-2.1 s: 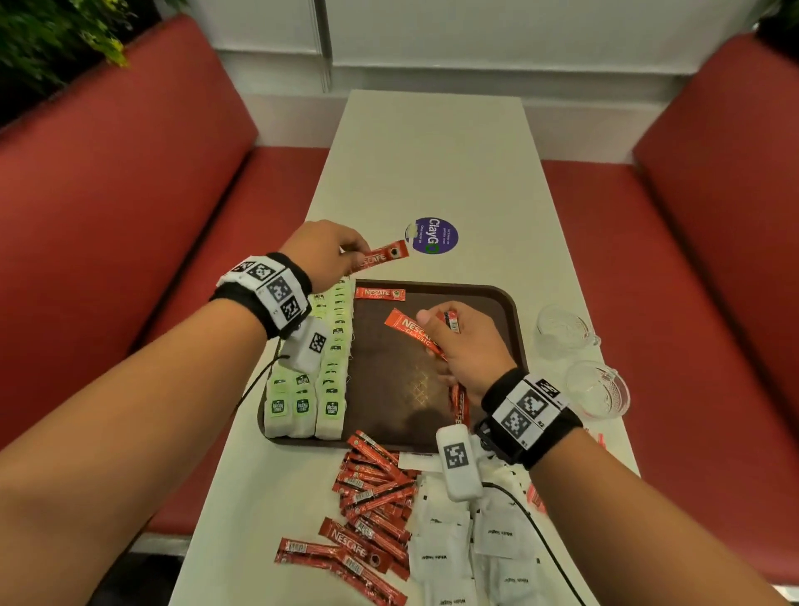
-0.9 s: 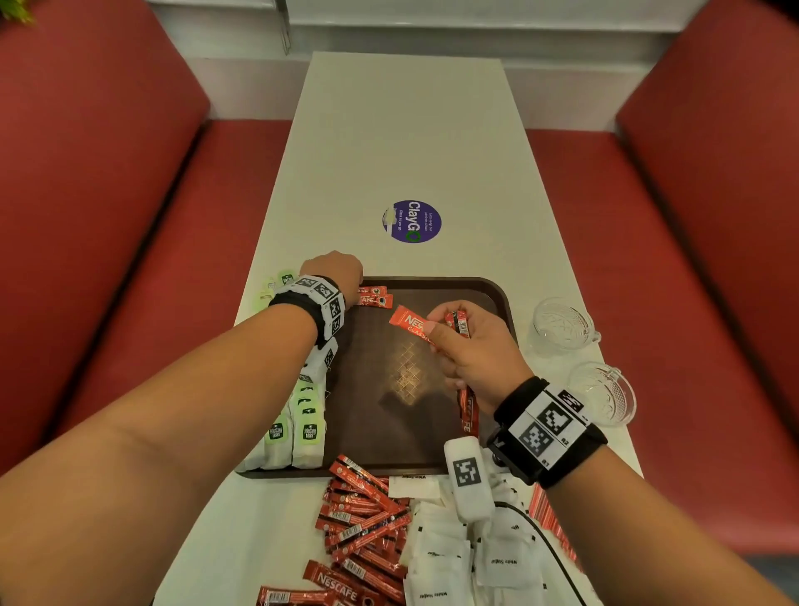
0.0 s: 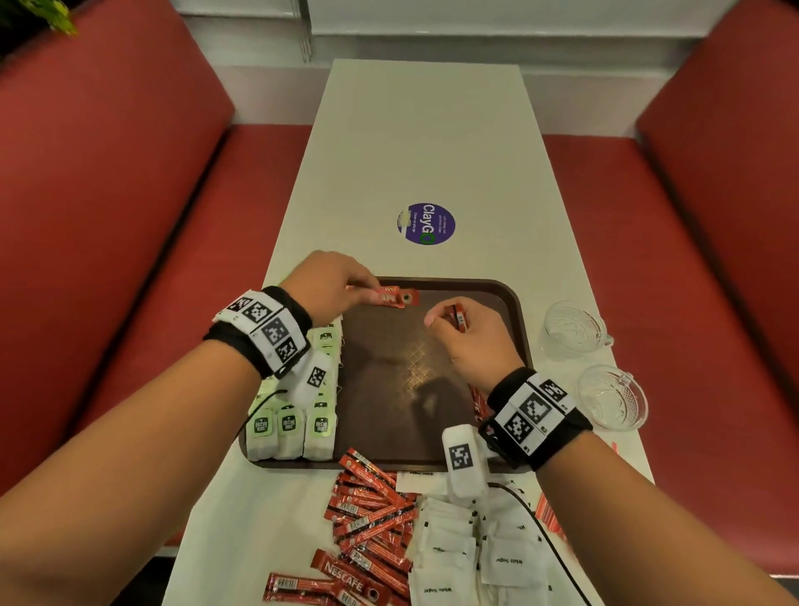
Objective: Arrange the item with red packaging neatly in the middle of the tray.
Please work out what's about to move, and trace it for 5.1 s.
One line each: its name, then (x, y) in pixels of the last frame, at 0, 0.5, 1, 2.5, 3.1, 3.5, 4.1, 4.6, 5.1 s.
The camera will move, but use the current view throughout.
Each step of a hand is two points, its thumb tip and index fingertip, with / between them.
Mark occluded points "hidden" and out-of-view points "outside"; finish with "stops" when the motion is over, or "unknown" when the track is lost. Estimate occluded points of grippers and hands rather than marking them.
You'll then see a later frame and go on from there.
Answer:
red Nescafe sachet: (477, 395) (472, 379) (475, 384) (398, 343) (374, 311) (379, 318) stops
red Nescafe sachet: hidden hidden hidden hidden hidden hidden (426, 335) (397, 339) (382, 347)
red Nescafe sachet: (459, 319) (465, 313) (470, 319) (434, 327) (441, 329) (439, 333) (448, 333) (428, 325) (423, 338)
left hand: (378, 294)/(380, 291) (369, 304)/(366, 300) (388, 303)/(389, 291) (403, 344)/(410, 330) (364, 311)/(367, 306) (370, 311)/(372, 307) (396, 295)/(387, 293) (380, 333)/(383, 331) (362, 331)/(361, 333)
right hand: (431, 315)/(428, 317) (449, 324)/(436, 316) (459, 331)/(441, 322) (399, 342)/(408, 328) (433, 332)/(420, 336) (425, 327)/(416, 344) (423, 333)/(425, 340) (418, 333)/(412, 345) (397, 345)/(396, 352)

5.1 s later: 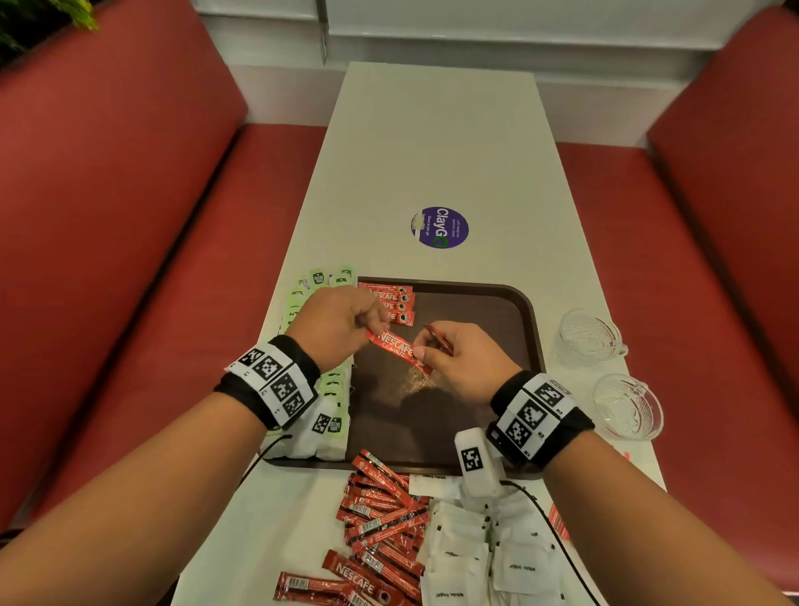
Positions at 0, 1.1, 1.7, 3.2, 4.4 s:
red Nescafe sachet: (399, 349) (395, 330) (398, 322) hidden hidden
red Nescafe sachet: (441, 341) (439, 347) (441, 339) (395, 326) (388, 329)
red Nescafe sachet: hidden hidden hidden (385, 475) (425, 462)
left hand: (379, 332)/(380, 334) (388, 325)/(385, 314) (421, 299)/(415, 303) (393, 321)/(382, 314) (393, 544)/(387, 506)
right hand: (414, 347)/(413, 354) (441, 348)/(438, 360) (444, 350)/(446, 345) (389, 477)/(402, 454) (441, 469)/(436, 467)

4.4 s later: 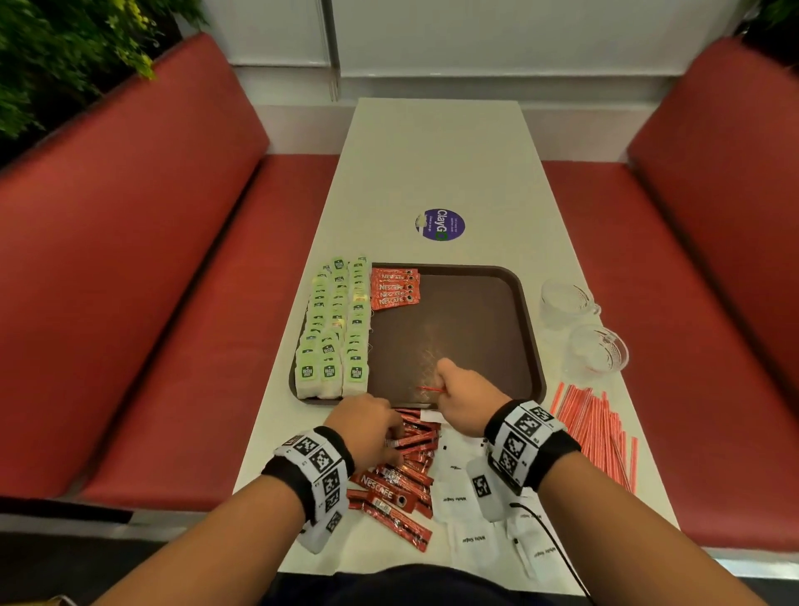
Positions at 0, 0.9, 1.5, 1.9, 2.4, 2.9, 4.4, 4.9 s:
red Nescafe sachet: (407, 429) (413, 353) (403, 303) (408, 305) (403, 299) stops
red Nescafe sachet: (432, 389) (438, 354) (454, 326) (451, 320) (453, 316) (429, 309) (403, 309) (403, 309)
left hand: (407, 456)/(402, 432) (411, 359)/(409, 356) (391, 303)/(385, 300) (397, 303)/(395, 300) (440, 266)/(429, 279) (420, 293)/(421, 293) (383, 396)/(382, 393) (387, 442)/(387, 419)
right hand: (445, 395)/(441, 391) (421, 360)/(435, 363) (447, 320)/(445, 321) (454, 314)/(453, 314) (446, 305)/(448, 321) (442, 297)/(443, 303) (407, 434)/(419, 420) (407, 436)/(411, 420)

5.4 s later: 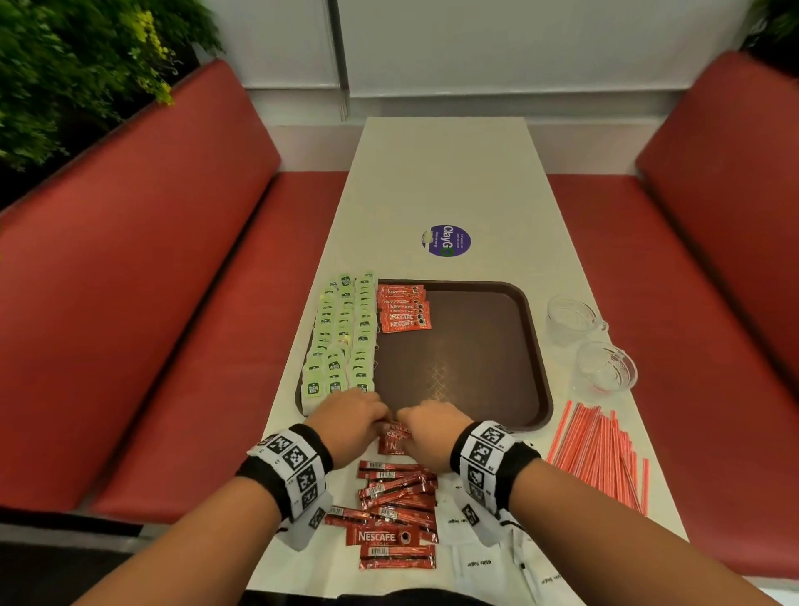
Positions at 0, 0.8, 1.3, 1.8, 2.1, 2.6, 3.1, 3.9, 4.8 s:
red Nescafe sachet: (393, 444) (409, 381) (413, 329) (414, 331) (419, 331) (416, 330) (415, 331) (403, 330) (403, 330)
red Nescafe sachet: (393, 436) (418, 364) (456, 327) (465, 325) (468, 323) (455, 321) (455, 320) (417, 316) (411, 335)
red Nescafe sachet: (395, 430) (422, 359) (459, 322) (467, 320) (470, 318) (461, 317) (467, 315) (463, 307) (459, 314)
left hand: (390, 420)/(391, 421) (407, 386)/(404, 382) (401, 333)/(401, 330) (402, 326)/(404, 319) (416, 328)/(421, 319) (418, 309)/(421, 303) (431, 299)/(431, 297) (405, 320)/(404, 316) (402, 339)/(408, 324)
right hand: (398, 437)/(405, 430) (417, 382)/(428, 384) (449, 333)/(458, 348) (461, 335)/(471, 352) (464, 333)/(473, 349) (459, 333)/(455, 345) (459, 328)/(457, 347) (458, 315)/(458, 314) (467, 329)/(464, 329)

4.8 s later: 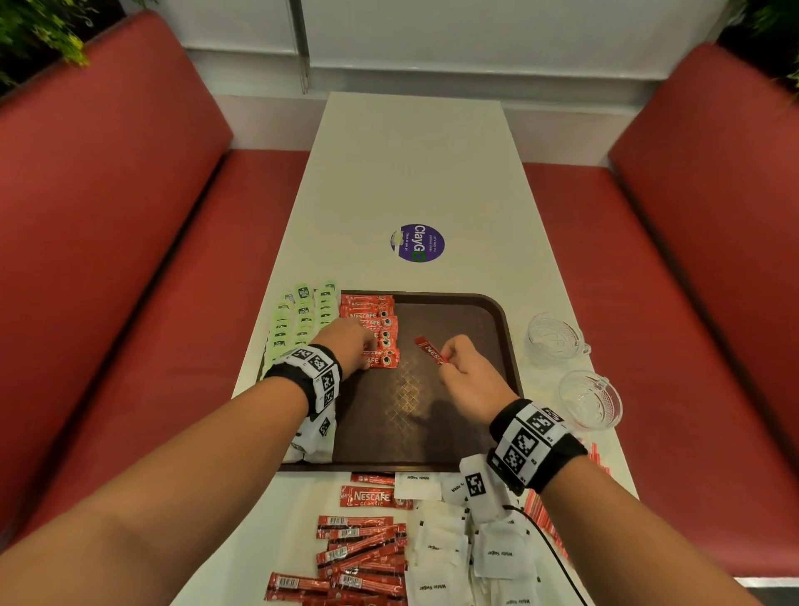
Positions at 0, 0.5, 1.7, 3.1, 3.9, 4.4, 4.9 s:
red Nescafe sachet: (433, 352) (417, 363) (382, 374) (371, 373) stops
red Nescafe sachet: hidden hidden hidden hidden (345, 481) (381, 436) (375, 383)
red Nescafe sachet: hidden (375, 498) (369, 499) (366, 471) (388, 456) (419, 418) (432, 384)
red Nescafe sachet: hidden (374, 479) (368, 481) (364, 465) (388, 451) (421, 413) (436, 377)
left hand: (368, 363)/(375, 344) (415, 356)/(415, 356) (379, 373)/(375, 368) (348, 511)/(335, 494) (352, 478)/(343, 475) (373, 428)/(372, 424) (364, 374)/(357, 373)
right hand: (442, 363)/(439, 362) (420, 367)/(422, 368) (381, 506)/(397, 488) (378, 472)/(379, 468) (360, 463)/(397, 482) (391, 433)/(410, 442) (430, 388)/(423, 395)

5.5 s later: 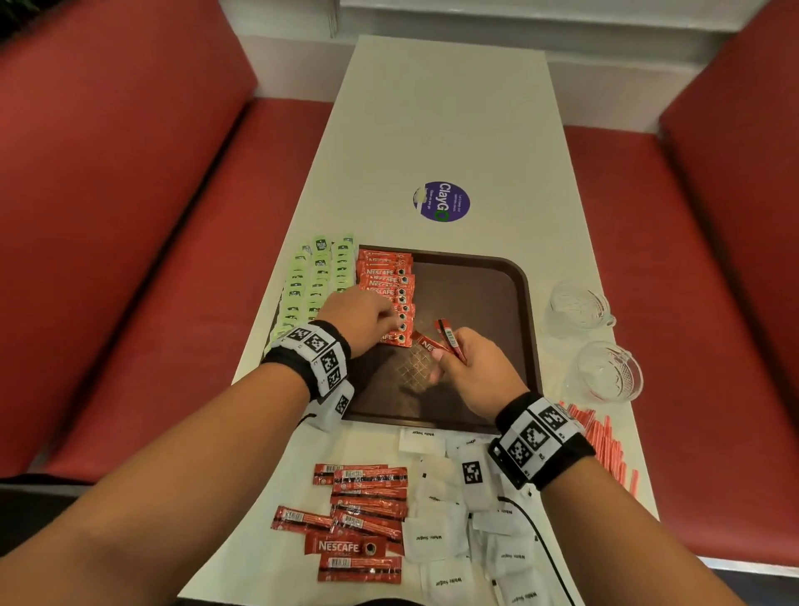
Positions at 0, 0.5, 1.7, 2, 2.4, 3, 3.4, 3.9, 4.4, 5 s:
red Nescafe sachet: (432, 347) (408, 345) (390, 350) stops
red Nescafe sachet: (451, 340) (443, 334) (433, 340) (429, 350) (415, 345) (389, 368) (388, 368) (383, 360) (377, 364) (377, 364)
left hand: (403, 318)/(389, 325) (396, 333)/(394, 337) (380, 350)/(379, 342) (417, 322)/(399, 338) (402, 344)/(402, 340) (375, 360)/(373, 361) (372, 375)/(369, 372) (365, 356)/(367, 354) (351, 488)/(350, 454) (342, 478)/(341, 472)
right hand: (435, 347)/(437, 356) (419, 345)/(428, 357) (438, 347)/(439, 352) (428, 356)/(430, 358) (421, 350)/(422, 354) (435, 400)/(440, 403) (434, 422)/(431, 419) (428, 422)/(428, 420) (374, 484)/(370, 446) (376, 474)/(377, 462)

